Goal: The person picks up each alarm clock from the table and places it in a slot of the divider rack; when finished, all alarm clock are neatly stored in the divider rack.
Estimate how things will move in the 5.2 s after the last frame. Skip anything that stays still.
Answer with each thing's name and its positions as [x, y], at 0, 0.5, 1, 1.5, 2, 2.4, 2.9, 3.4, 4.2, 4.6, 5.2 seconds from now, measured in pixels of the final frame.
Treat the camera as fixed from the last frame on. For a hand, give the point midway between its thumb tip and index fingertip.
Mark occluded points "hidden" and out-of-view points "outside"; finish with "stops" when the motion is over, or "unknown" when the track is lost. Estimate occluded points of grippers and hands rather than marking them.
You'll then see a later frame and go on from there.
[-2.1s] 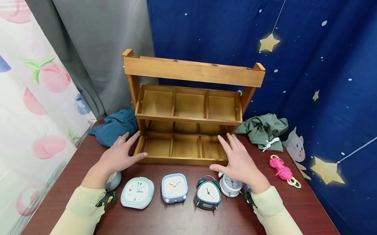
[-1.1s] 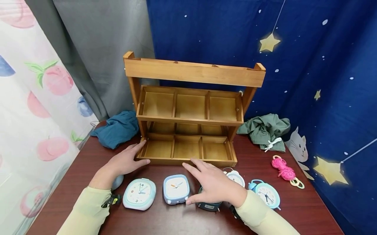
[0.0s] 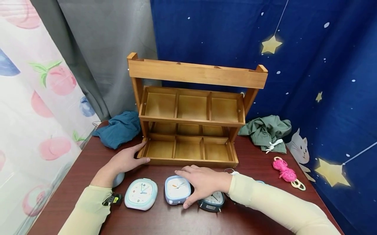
periwinkle square alarm clock: [177, 189] [176, 189] [176, 185] [171, 159] [166, 143] [162, 143] stops
right hand: [176, 189] [174, 189] [174, 185] [169, 159] [163, 143] [160, 144] [158, 145] [158, 147] [158, 143] [169, 145] [197, 160]

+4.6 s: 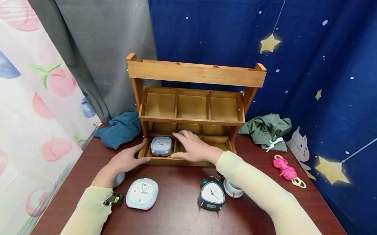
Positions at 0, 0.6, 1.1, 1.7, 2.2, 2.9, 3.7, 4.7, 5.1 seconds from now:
dark green triangular alarm clock: [212, 195] [212, 195] [212, 195] [212, 194] [209, 190] [196, 147] [189, 147] stops
right hand: [169, 145] [197, 159] [206, 186] [205, 195] [202, 191] [189, 148] [184, 147] [193, 147] [216, 155]

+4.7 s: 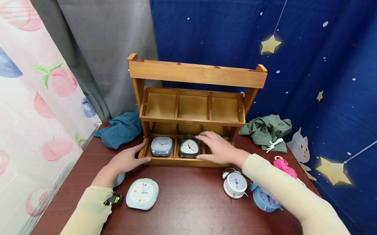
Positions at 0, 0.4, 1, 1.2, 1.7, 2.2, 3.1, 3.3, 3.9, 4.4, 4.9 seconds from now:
white twin-bell alarm clock: [235, 184] [235, 184] [235, 184] [237, 184] [236, 184] [232, 185] [218, 148] [218, 147] [216, 148] stops
right hand: [193, 148] [216, 155] [230, 179] [229, 184] [228, 185] [224, 186] [213, 148] [213, 146] [211, 150] [214, 147] [237, 155]

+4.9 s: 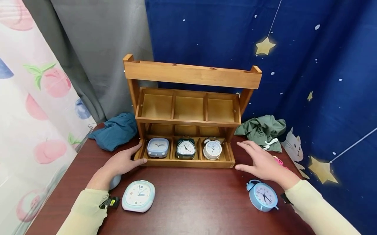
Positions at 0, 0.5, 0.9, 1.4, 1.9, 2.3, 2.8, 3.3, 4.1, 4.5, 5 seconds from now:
blue twin-bell alarm clock: [263, 196] [263, 196] [264, 196] [263, 197] [256, 182] [234, 164] [206, 138] [177, 116] [157, 103] [155, 104] [156, 106]
right hand: [234, 155] [249, 175] [253, 193] [254, 196] [247, 181] [226, 165] [197, 139] [168, 116] [148, 102] stops

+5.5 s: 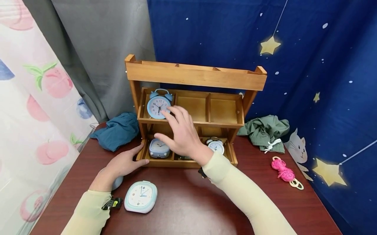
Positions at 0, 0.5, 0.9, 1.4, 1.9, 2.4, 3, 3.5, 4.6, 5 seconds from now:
mint rounded alarm clock: [141, 196] [141, 196] [141, 196] [141, 197] [140, 197] [148, 197] [169, 193] [188, 151] [191, 107] [191, 108]
right hand: [155, 124] [155, 165] [145, 188] [138, 197] [131, 199] [141, 200] [161, 194] [180, 153] [184, 108] [183, 109]

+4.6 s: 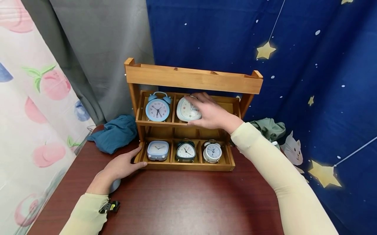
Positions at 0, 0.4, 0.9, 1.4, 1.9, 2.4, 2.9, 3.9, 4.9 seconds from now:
gray-blue round alarm clock with metal stand: [115, 185] [115, 185] [115, 185] [115, 185] [115, 185] [115, 185] [115, 185] [104, 182] [141, 184]
right hand: [182, 110] [182, 111] [182, 112] [187, 118] [180, 136] [159, 166] [135, 192] [92, 187] [134, 188]

